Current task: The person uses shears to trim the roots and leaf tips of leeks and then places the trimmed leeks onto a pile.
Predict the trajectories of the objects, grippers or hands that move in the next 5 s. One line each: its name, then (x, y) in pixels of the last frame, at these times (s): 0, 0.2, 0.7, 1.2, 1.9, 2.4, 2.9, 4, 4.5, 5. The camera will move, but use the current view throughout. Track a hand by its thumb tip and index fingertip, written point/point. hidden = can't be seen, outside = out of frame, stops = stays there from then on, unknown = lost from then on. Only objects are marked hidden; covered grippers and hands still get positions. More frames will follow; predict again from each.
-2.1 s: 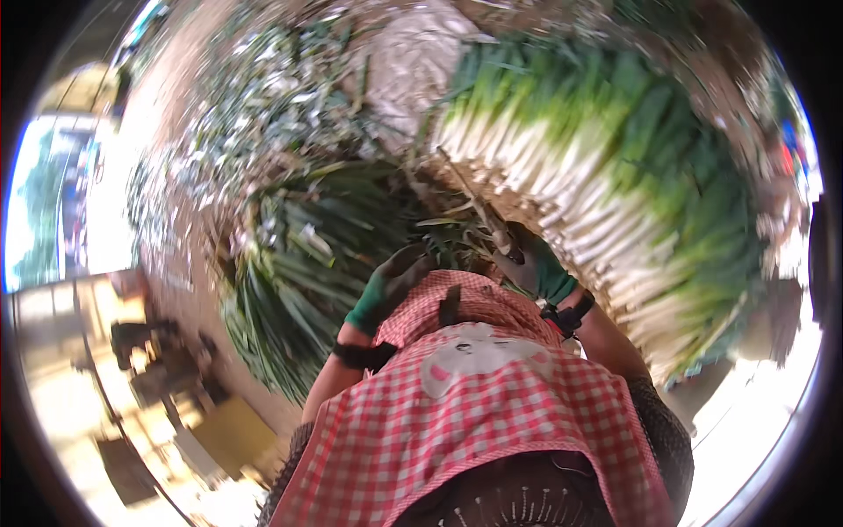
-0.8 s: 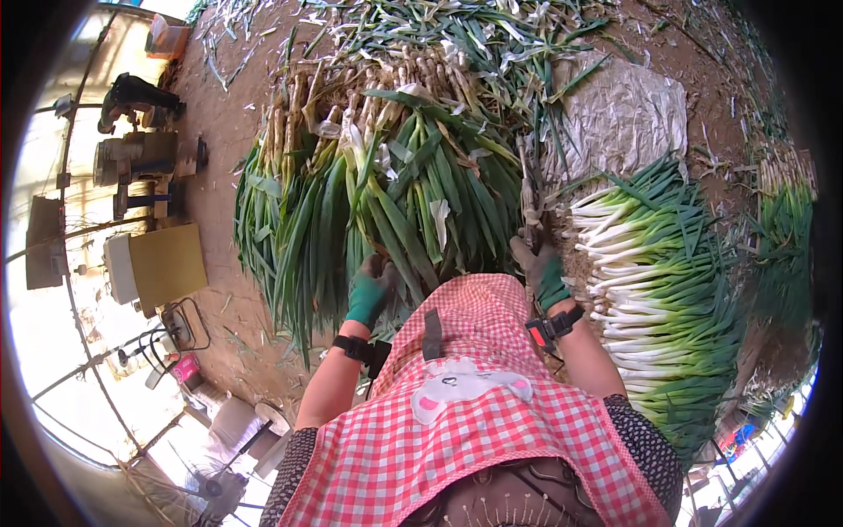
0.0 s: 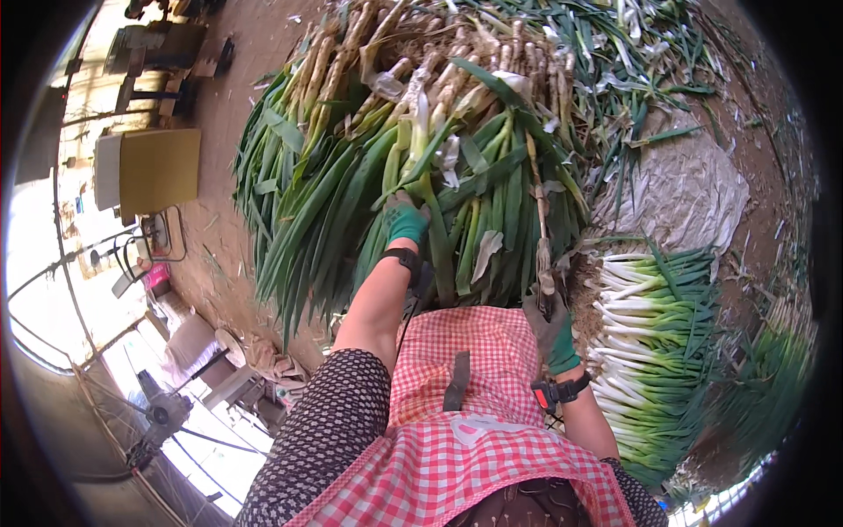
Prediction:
slim metal trimming tool: (543, 250) (500, 247) (444, 224) (456, 243) (444, 237) (450, 182) (455, 201) (587, 289) (588, 325) (610, 257)
leek: (418, 152) (428, 152) (430, 154) (430, 174) (428, 197) (427, 200) (427, 197) (565, 281) (575, 302) (606, 258)
left hand: (418, 205)/(393, 191) (422, 206)/(397, 186) (390, 204)/(383, 192) (401, 219)/(400, 213) (414, 228)/(420, 224) (418, 231)/(424, 228) (419, 233)/(415, 227) (474, 149)/(446, 115) (548, 263)/(551, 259) (525, 302)/(519, 297)
right hand: (521, 294)/(527, 285) (481, 285)/(486, 276) (436, 271)/(449, 251) (445, 278)/(454, 265) (437, 281)/(449, 270) (440, 213)/(461, 212) (443, 228)/(464, 230) (561, 322)/(572, 304) (567, 351)/(574, 339) (592, 273)/(601, 269)

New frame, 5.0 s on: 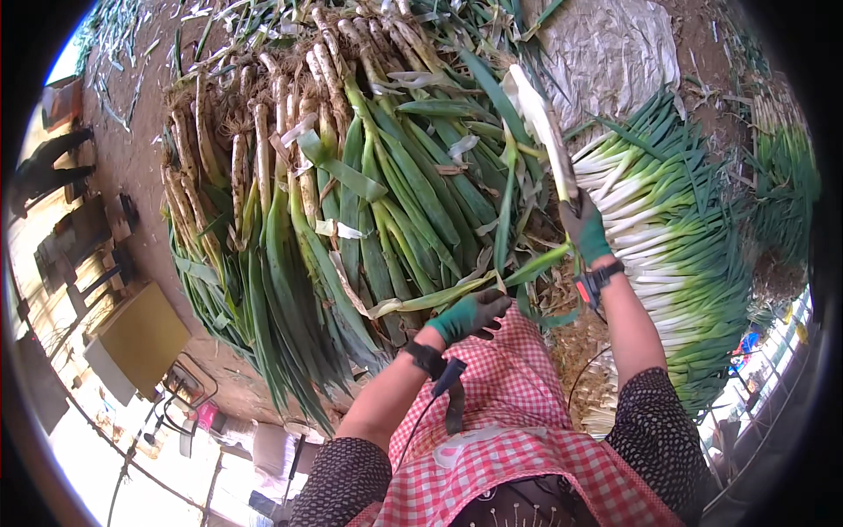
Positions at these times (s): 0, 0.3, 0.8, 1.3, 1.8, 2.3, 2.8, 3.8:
slim metal trimming tool: (566, 171) (501, 186) (424, 202) (430, 181) (419, 199) (407, 221) (372, 142) (525, 164)
leek: (561, 178) (501, 142) (501, 142) (501, 142) (501, 142) (501, 142) (501, 142) hidden
leek: (369, 132) (369, 132) (359, 150) (378, 140) (355, 179) (348, 181) (362, 202) (513, 181)
left hand: (497, 284)/(492, 276) (388, 186)/(349, 174) (382, 196)/(361, 186) (395, 159)/(370, 155) (367, 197)/(360, 186) (350, 200)/(356, 197) (379, 226)/(379, 225) (371, 235)/(347, 225)
right hand: (556, 202)/(564, 189) (501, 220)/(511, 207) (431, 237)/(448, 229) (429, 211)/(447, 203) (423, 232)/(441, 223) (410, 255)/(430, 246) (375, 173)/(402, 174) (508, 193)/(516, 176)

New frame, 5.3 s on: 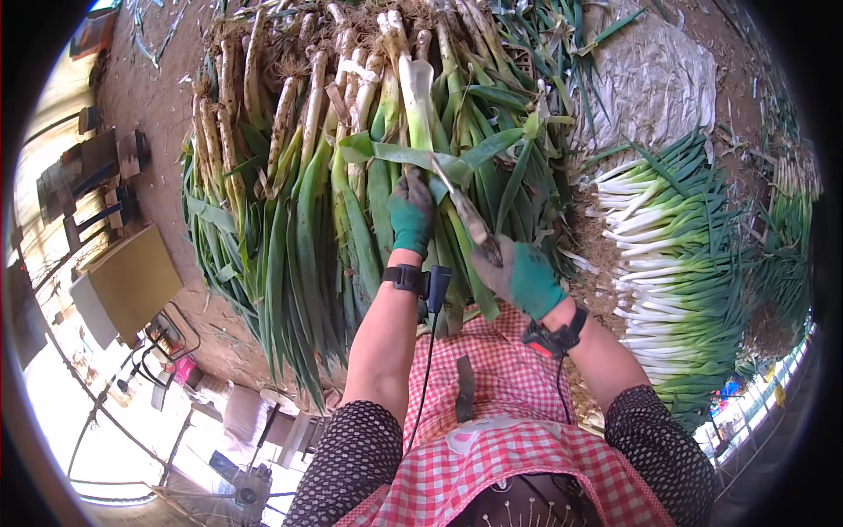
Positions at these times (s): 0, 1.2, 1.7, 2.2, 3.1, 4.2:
slim metal trimming tool: (469, 216) (454, 138) (450, 91) (517, 168) (502, 167) (482, 161)
leek: (421, 145) (435, 162) (452, 172) (510, 167) hidden hidden
leek: hidden hidden hidden (460, 131) (470, 121) (468, 192)
left hand: (412, 168)/(418, 169) (451, 202)/(449, 193) (469, 215)/(464, 207) (477, 229)/(461, 207) (481, 155)/(456, 139) (464, 231)/(465, 216)
right hand: (472, 257)/(490, 251) (450, 166)/(477, 165) (444, 111)/(464, 115) (514, 196)/(529, 183) (499, 197)/(516, 197) (474, 187)/(500, 187)

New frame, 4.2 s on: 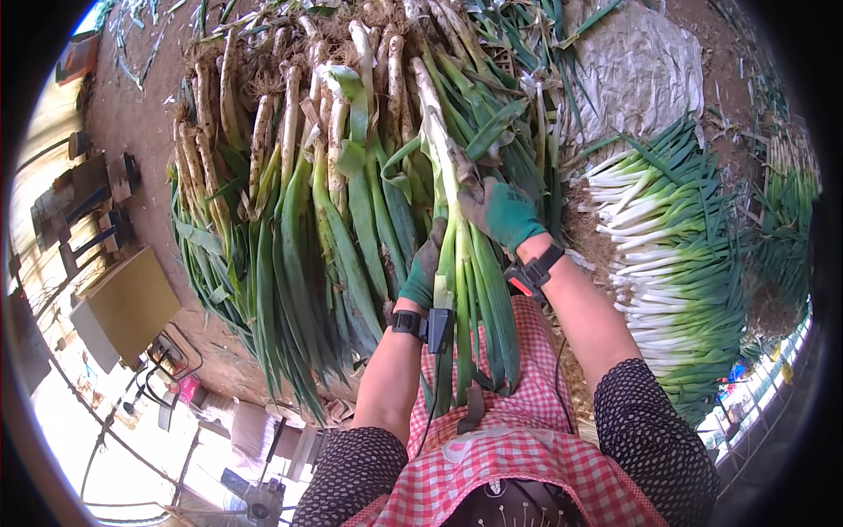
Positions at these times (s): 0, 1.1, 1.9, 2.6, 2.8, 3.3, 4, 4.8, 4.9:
slim metal trimming tool: (462, 165) (565, 175) (434, 189) (414, 137) (398, 142) (411, 146) (594, 223) (537, 174) (477, 217)
leek: (452, 198) (567, 171) hidden hidden hidden hidden hidden hidden hidden
leek: (371, 142) (362, 152) (386, 152) (402, 168) (399, 187) (416, 191) (575, 231) hidden hidden
leek: hidden hidden (331, 186) (331, 186) (331, 186) (331, 186) (339, 193) (374, 190) (369, 174)
left hand: (451, 238)/(451, 223) (369, 201)/(334, 198) (395, 201)/(378, 172) (414, 235)/(412, 203) (408, 248)/(407, 221) (436, 242)/(438, 222) (346, 219)/(305, 209) (376, 218)/(356, 209) (374, 198)/(359, 195)
right hand: (456, 193)/(484, 190) (558, 200)/(572, 185) (437, 230)/(461, 219) (404, 165)/(437, 162) (392, 168)/(425, 160) (405, 184)/(432, 161) (596, 250)/(604, 234) (521, 208)/(545, 199) (472, 253)/(494, 240)

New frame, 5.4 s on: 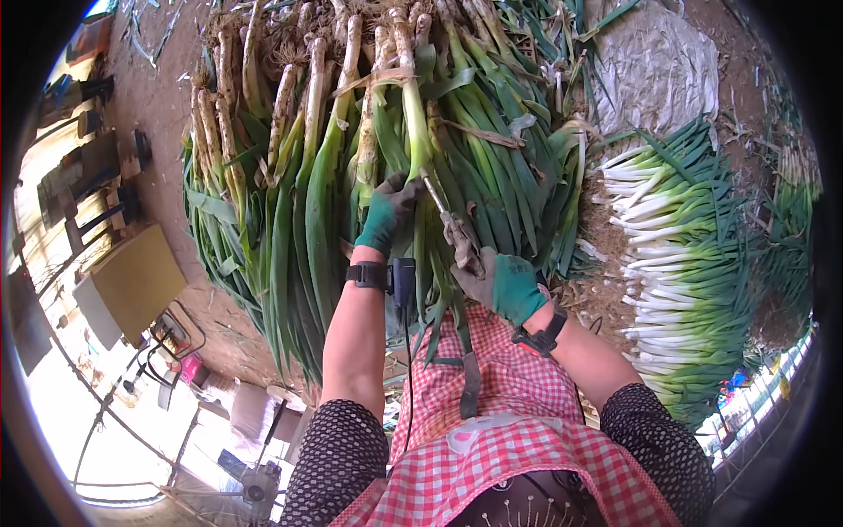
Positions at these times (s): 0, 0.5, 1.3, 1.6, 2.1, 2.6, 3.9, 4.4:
slim metal trimming tool: (454, 231) (456, 111) (474, 131) (477, 145) (607, 162) (483, 221) (396, 115) (491, 153)
leek: (420, 152) (454, 163) (473, 159) (462, 167) (609, 172) hidden hidden hidden
leek: (367, 171) (367, 171) (367, 171) (367, 171) (364, 177) (414, 160) (385, 191) (495, 192)
left hand: (415, 175)/(416, 172) (432, 153)/(446, 169) (442, 163)/(450, 170) (358, 181)/(341, 178) (365, 196)/(355, 192) (406, 180)/(412, 180) (383, 206)/(410, 203) (429, 193)/(425, 188)
right hand: (454, 271)/(478, 263) (439, 136)/(466, 141) (462, 153)/(486, 155) (467, 167)/(490, 152) (602, 178)/(611, 169) (481, 251)/(500, 246) (378, 131)/(415, 139) (483, 178)/(488, 164)

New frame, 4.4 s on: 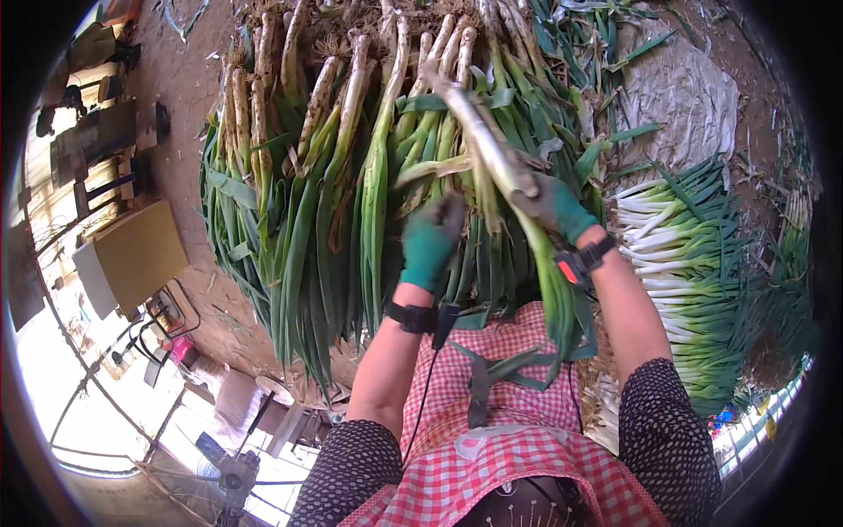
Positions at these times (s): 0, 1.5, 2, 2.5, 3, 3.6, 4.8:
slim metal trimming tool: (518, 171) (483, 189) (490, 150) (540, 142) (605, 198) (553, 230) (479, 163)
leek: (377, 152) (454, 165) (467, 171) (544, 200) (621, 207) hidden hidden
leek: hidden hidden hidden (452, 135) (429, 142) (442, 162) (464, 200)
left hand: (456, 204)/(450, 199) (434, 175)/(437, 185) (449, 207)/(444, 187) (525, 225)/(524, 213) (424, 187)/(392, 176) (453, 201)/(455, 197) (466, 263)/(458, 226)
right hand: (508, 195)/(514, 182) (467, 214)/(491, 217) (467, 162)/(492, 172) (533, 173)/(547, 156) (604, 221)/(614, 217) (542, 258)/(554, 259) (470, 187)/(486, 191)

